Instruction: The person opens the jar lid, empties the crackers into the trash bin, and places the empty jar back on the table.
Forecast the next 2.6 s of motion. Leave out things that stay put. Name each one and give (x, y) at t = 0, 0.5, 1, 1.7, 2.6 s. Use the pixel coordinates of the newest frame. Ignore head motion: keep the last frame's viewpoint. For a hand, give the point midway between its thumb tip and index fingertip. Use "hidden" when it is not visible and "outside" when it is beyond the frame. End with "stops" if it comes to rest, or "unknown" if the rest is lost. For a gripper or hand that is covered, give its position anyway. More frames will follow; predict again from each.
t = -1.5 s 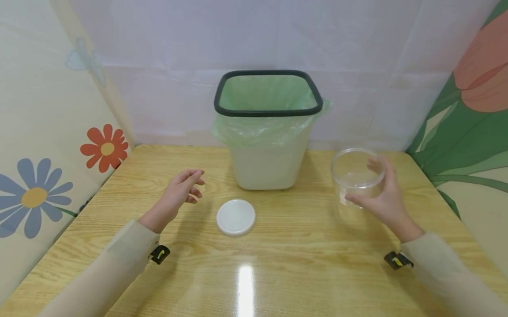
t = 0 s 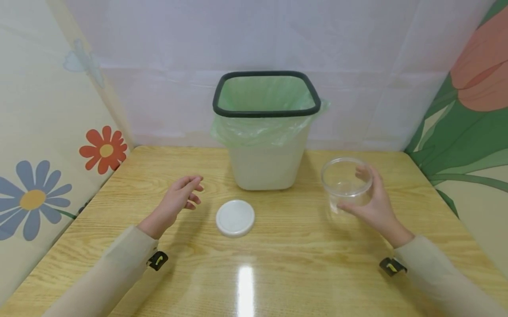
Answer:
clear plastic jar: (346, 188) (343, 191) (339, 194) (330, 201) (331, 203)
right hand: (342, 184) (339, 187) (335, 193) (327, 198) (329, 201)

